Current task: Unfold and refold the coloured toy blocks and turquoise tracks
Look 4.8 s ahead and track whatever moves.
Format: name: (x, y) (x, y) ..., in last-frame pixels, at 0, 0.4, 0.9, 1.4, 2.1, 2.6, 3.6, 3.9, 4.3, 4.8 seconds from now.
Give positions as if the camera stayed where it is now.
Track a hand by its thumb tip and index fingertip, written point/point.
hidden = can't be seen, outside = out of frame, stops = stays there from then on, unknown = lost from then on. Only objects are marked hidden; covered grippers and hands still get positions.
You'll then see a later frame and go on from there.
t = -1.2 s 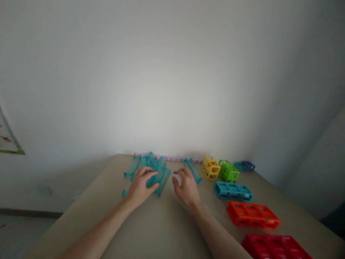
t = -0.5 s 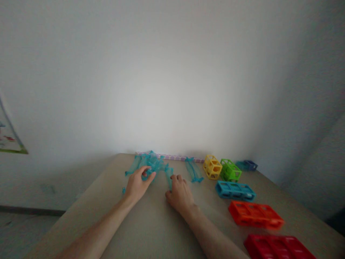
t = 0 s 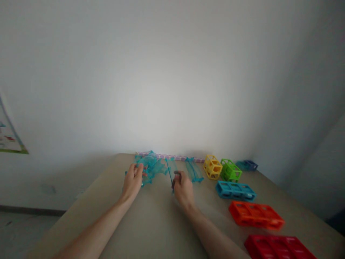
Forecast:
straight turquoise track: (171, 175) (161, 179) (172, 169) (161, 186) (167, 180) (164, 185) (161, 186) (157, 174) (171, 164) (179, 168)
straight turquoise track: hidden hidden hidden (153, 182) (149, 186) (155, 191) (156, 188) (155, 176) (170, 164) (179, 169)
left hand: (142, 164)/(142, 167) (149, 169)/(148, 172) (146, 167)/(140, 163) (151, 170)/(152, 170) (152, 170)/(148, 177) (159, 175)/(157, 181) (156, 172)/(153, 179) (151, 168)/(149, 172) (151, 168)/(149, 165) (151, 170)/(150, 167)
right hand: (175, 176)/(172, 173) (162, 176)/(159, 181) (172, 173)/(168, 176) (160, 183)/(156, 190) (168, 176)/(163, 182) (165, 176)/(159, 184) (161, 179)/(159, 188) (158, 185)/(159, 174) (170, 174)/(177, 164) (176, 175)/(185, 171)

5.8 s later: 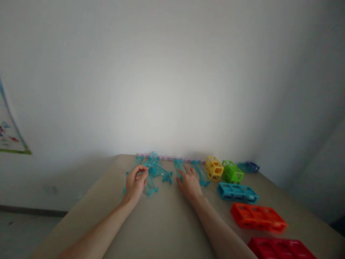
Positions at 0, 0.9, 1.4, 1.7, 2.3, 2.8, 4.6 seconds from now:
curved turquoise track: (162, 171) (163, 173) (160, 170) (156, 172) (144, 175) (143, 173) (155, 179)
curved turquoise track: hidden hidden hidden hidden (157, 163) (157, 160) (158, 177)
left hand: (149, 170)/(147, 171) (151, 179)/(142, 176) (151, 172)/(149, 168) (156, 172)/(156, 176) (146, 168)/(147, 171) (147, 168)/(150, 168) (158, 177)/(160, 177)
right hand: (180, 176)/(178, 169) (171, 180)/(166, 178) (170, 177)/(166, 173) (163, 180)/(158, 177) (155, 174)/(154, 172) (168, 165)/(165, 164) (160, 186)/(155, 179)

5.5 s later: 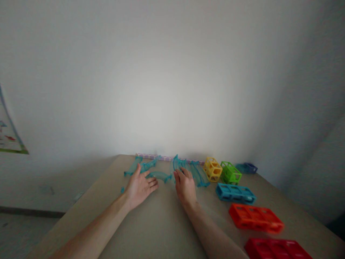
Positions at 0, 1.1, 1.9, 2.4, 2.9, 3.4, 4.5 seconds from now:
curved turquoise track: (176, 168) (169, 170) stops
curved turquoise track: (177, 166) (170, 169) stops
arched turquoise track: (160, 176) (154, 179) (147, 179) (141, 176) (133, 172) (137, 174) (148, 182)
arched turquoise track: hidden hidden hidden hidden (152, 163) (153, 166) (168, 180)
left hand: (140, 163)/(151, 171) (154, 184)/(154, 182) (138, 180)/(145, 168) unknown
right hand: (176, 172)/(175, 169) (169, 173)/(168, 170) (159, 182)/(156, 181) (156, 183)/(152, 179) (148, 173)/(147, 168) (145, 178)/(148, 167) (167, 179)/(166, 187)

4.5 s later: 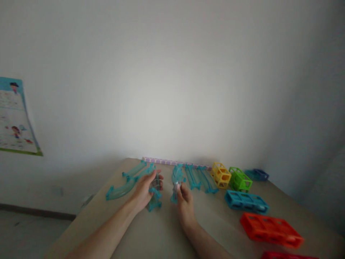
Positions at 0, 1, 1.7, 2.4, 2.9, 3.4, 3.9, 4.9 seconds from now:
arched turquoise track: (156, 187) (155, 189) (152, 200) (156, 190) (156, 187) (156, 176) (159, 171) (162, 175)
arched turquoise track: (176, 185) (167, 177) (173, 188) (165, 191) (161, 189) (157, 178) (161, 171) (163, 174)
straight turquoise track: (154, 204) (154, 204) (154, 204) (154, 204) (154, 204) (154, 204) (154, 204) (150, 192)
left hand: (156, 171)/(160, 171) (162, 181)/(164, 171) (160, 187)/(169, 174) (161, 179)/(160, 170) (159, 173)/(159, 170) (151, 168)/(149, 166) (152, 172)/(149, 164) (142, 176)/(143, 172)
right hand: (175, 184)/(174, 193) (168, 184)/(172, 173) (175, 183)/(170, 177) (169, 186)/(167, 196) (168, 185)/(163, 195) (163, 189)/(163, 187) (169, 183)/(166, 185) (143, 212)/(145, 196)

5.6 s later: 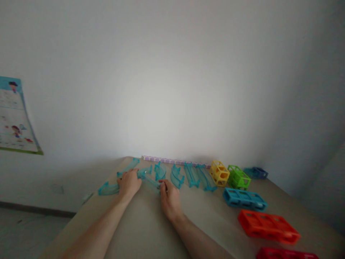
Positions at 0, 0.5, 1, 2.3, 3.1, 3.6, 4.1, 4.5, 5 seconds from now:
straight turquoise track: (151, 182) (158, 175) (148, 186) (143, 191) (155, 180) (155, 180) (169, 167) (167, 169) (161, 172)
straight turquoise track: (129, 167) (132, 165) hidden (136, 160) (133, 161) (133, 160) (140, 161) (151, 169) (157, 173)
left hand: (136, 177)/(139, 170) (131, 170)/(129, 164) unknown
right hand: (163, 182)/(157, 181) (166, 179)/(161, 177) (158, 184)/(154, 186) (155, 187)/(151, 191) (164, 181)/(160, 185) (165, 181)/(162, 185) (174, 175)/(170, 179) (171, 176)/(168, 183) (168, 177)/(166, 185)

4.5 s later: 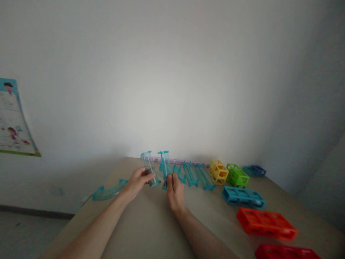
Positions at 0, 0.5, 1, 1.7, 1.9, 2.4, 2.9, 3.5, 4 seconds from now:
straight turquoise track: (165, 168) (160, 171) (163, 170) (153, 168) (152, 168) (149, 169) stops
straight turquoise track: (150, 168) (156, 173) (162, 170) (152, 169) (151, 169) (149, 170) stops
curved turquoise track: (144, 175) (144, 174) (145, 174) (142, 172) (141, 172) (137, 171) (127, 163) (115, 154) (131, 159)
long curved turquoise track: (110, 192) (110, 192) (110, 192) (110, 192) (110, 192) (110, 192) (92, 202) (97, 200) (119, 212)
left hand: (156, 174)/(155, 173) (159, 177)/(156, 184) (146, 176)/(144, 169) (138, 176)/(135, 176) (141, 177)/(135, 176) (136, 176)/(132, 177) (130, 166)/(128, 174) (123, 161)/(122, 159) (135, 163)/(137, 168)
right hand: (170, 175)/(167, 183) (167, 177)/(165, 184) (172, 175)/(169, 182) (156, 172)/(153, 175) (154, 171)/(151, 175) (153, 172)/(153, 170) (123, 206)/(120, 199) (119, 210)/(120, 190) (130, 224)/(131, 208)

